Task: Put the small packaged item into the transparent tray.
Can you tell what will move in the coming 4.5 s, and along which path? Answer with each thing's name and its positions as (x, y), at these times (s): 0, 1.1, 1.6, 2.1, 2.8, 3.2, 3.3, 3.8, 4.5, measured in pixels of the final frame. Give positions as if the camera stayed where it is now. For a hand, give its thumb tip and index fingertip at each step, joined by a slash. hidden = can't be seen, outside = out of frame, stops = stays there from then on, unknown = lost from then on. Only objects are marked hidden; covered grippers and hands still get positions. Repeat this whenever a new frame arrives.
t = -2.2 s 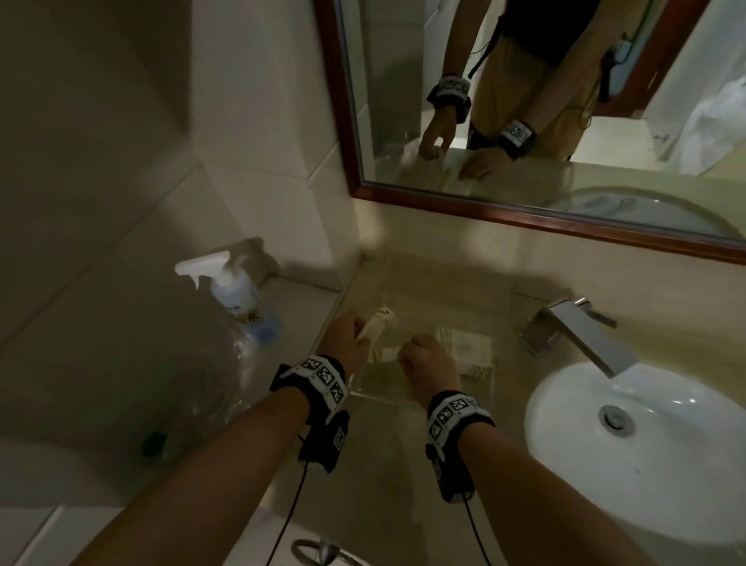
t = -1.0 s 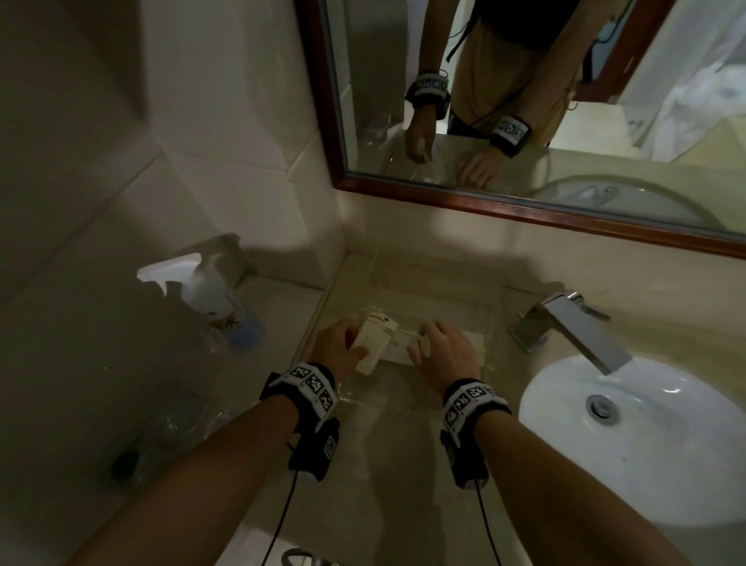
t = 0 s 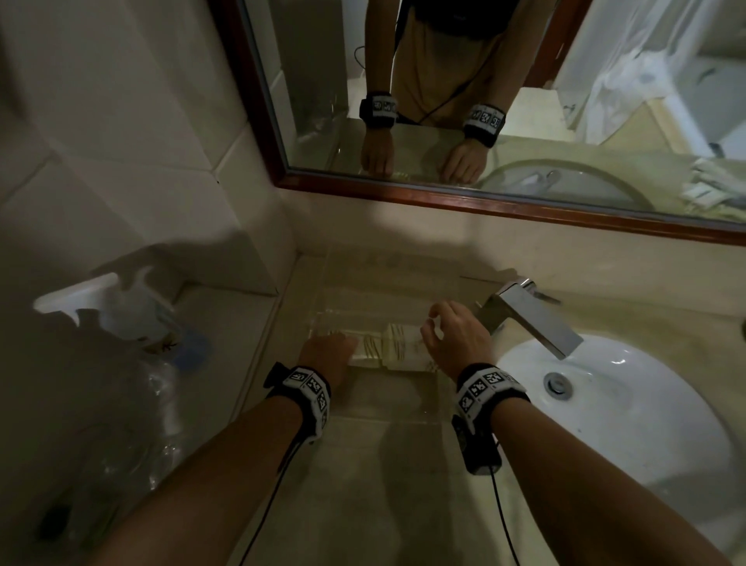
left hand: (343, 351)/(350, 346) (398, 351)/(391, 344) (563, 366)/(560, 371) outside outside outside outside outside outside
right hand: (427, 321)/(432, 319) (459, 352)/(465, 359) (635, 401)/(650, 413) outside outside outside outside outside outside

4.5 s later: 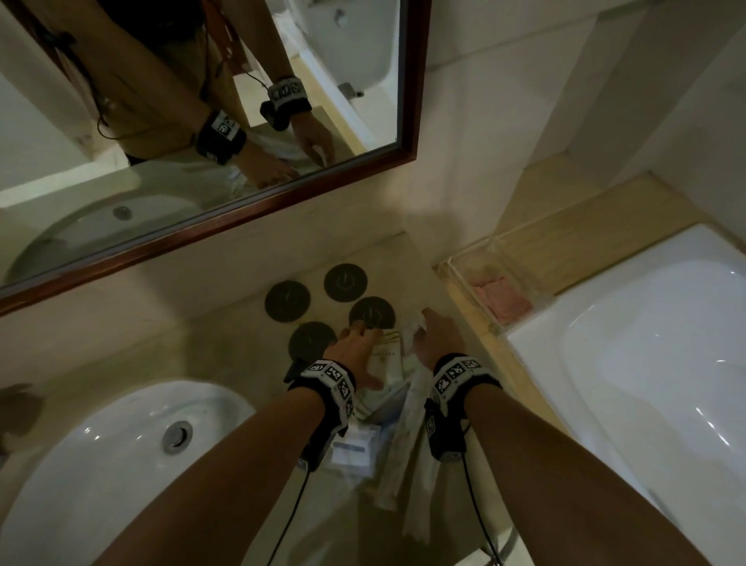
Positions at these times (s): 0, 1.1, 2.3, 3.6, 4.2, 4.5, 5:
cream striped sachet: (382, 356) (290, 352) outside outside outside outside outside
pale striped sachet: (404, 350) (337, 316) outside outside outside outside outside
left hand: (377, 387)/(376, 335) (260, 379)/(261, 341) outside outside outside outside outside
right hand: (417, 327)/(421, 313) (331, 323)/(357, 293) outside outside outside outside outside

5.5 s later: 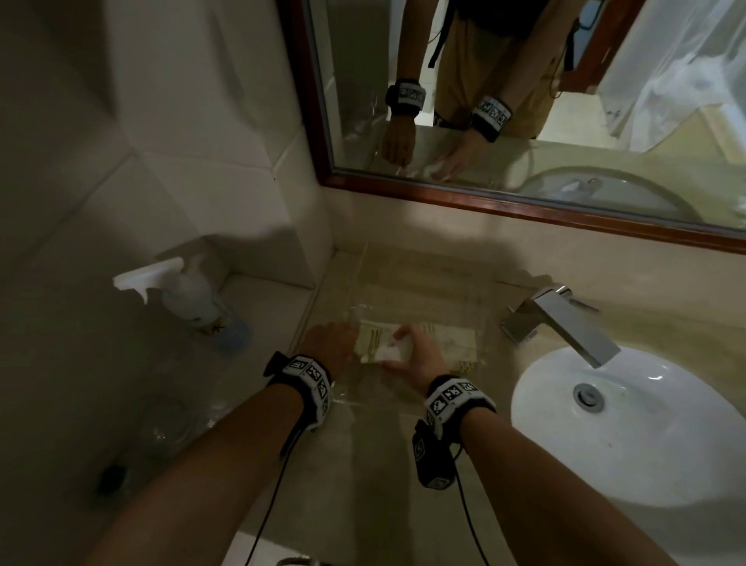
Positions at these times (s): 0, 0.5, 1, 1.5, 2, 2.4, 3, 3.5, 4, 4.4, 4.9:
left hand: (349, 346)/(350, 328) (334, 349)/(335, 345) (342, 345)/(344, 333) (351, 343)/(346, 340) (395, 328)/(388, 321) (480, 329)/(474, 326) (702, 377)/(692, 373) outside outside outside outside
right hand: (381, 363)/(394, 340) (380, 356)/(384, 333) (380, 349)/(386, 334) (381, 351)/(386, 336) (439, 323)/(446, 325) (539, 331)/(546, 335) outside outside outside outside outside

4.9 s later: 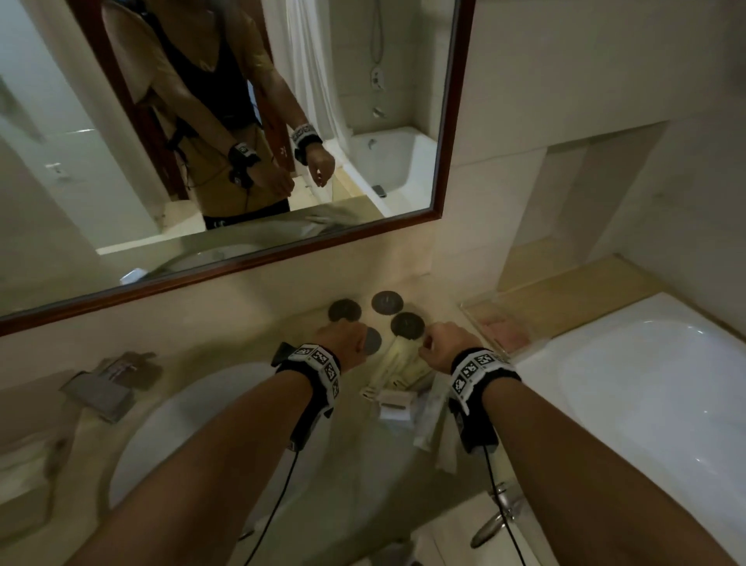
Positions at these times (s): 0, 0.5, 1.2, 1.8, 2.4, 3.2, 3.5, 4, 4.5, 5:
long cream packet: (393, 361) (393, 361) (393, 361) (395, 359) (392, 357) (339, 324) (257, 362) (46, 476) outside outside
long cream striped packet: (413, 373) (413, 373) (413, 373) (429, 360) (416, 352) (377, 328) (302, 363) (107, 454) outside outside
left hand: (359, 351)/(354, 348) (377, 373)/(375, 368) (376, 385)/(371, 371) (379, 384)/(371, 373) (370, 360)/(370, 362) (312, 342)/(309, 342) (226, 391)/(225, 386) outside outside outside
right hand: (418, 349)/(427, 350) (430, 375)/(432, 365) (417, 384)/(410, 361) (417, 375)/(413, 357) (419, 346)/(412, 345) (378, 322)/(380, 330) (301, 359)/(308, 370) (115, 450)/(124, 440) (17, 495)/(3, 485) (4, 479)/outside

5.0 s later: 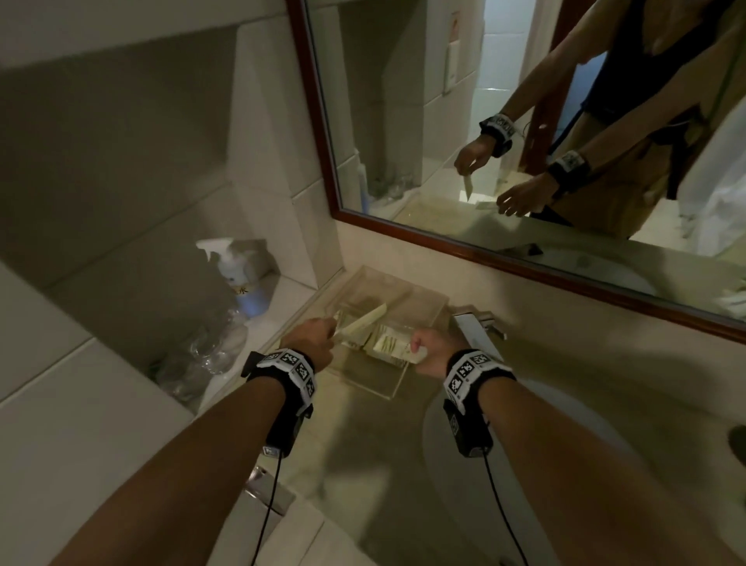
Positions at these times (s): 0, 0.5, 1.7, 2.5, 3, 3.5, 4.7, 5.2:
long cream packet: (359, 323) (337, 318) (336, 322) (371, 360) (378, 370) (378, 372) (354, 356) (354, 356)
long cream striped packet: (399, 345) (364, 351) (350, 353) (371, 366) hidden hidden hidden hidden
left hand: (328, 342)/(328, 340) (306, 334)/(307, 332) (308, 329)/(309, 326) (340, 348)/(355, 342) (348, 355)/(352, 357) (356, 365)/(357, 355) (504, 356)/(493, 357) (568, 403)/(556, 402)
right hand: (421, 367)/(414, 353) (381, 366)/(378, 353) (365, 361)/(361, 356) (411, 329)/(417, 339) (420, 330)/(423, 340) (415, 331)/(420, 344) (551, 389)/(555, 398) (627, 462)/(635, 473)

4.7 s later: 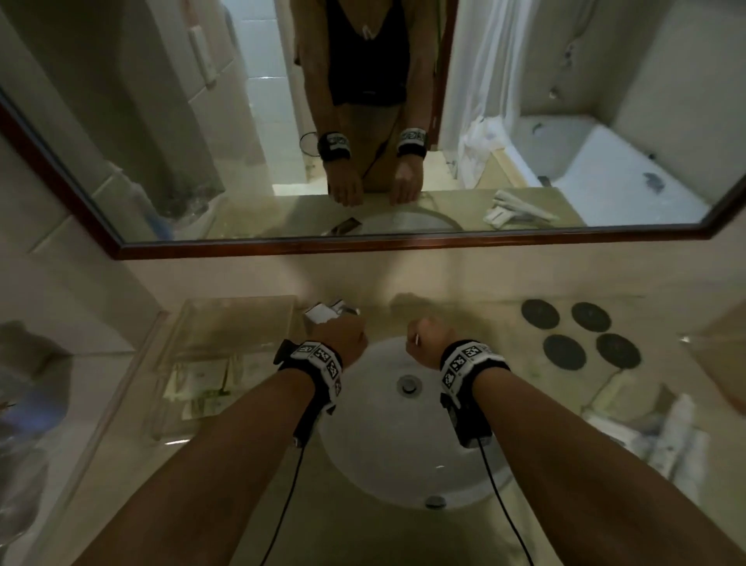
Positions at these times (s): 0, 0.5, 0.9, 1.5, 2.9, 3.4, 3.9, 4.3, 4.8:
thin cream packet: (610, 391) (610, 391) (610, 391) (610, 391) hidden (613, 357) (492, 320) (344, 351) (238, 373)
long white packet: (671, 435) (671, 435) (671, 435) (671, 435) (681, 427) (666, 389) (550, 341) (410, 363) (315, 369)
left hand: (361, 331)/(353, 336) (423, 346)/(415, 350) (487, 361)/(480, 362) (601, 382)/(593, 386) unknown
right hand: (408, 341)/(414, 346) (476, 370)/(483, 374) (545, 397)/(552, 402) (668, 435)/(670, 434) (680, 413)/(696, 413) (663, 382)/(677, 370) (548, 350)/(560, 330) (409, 376)/(418, 347) (308, 369)/(314, 347)

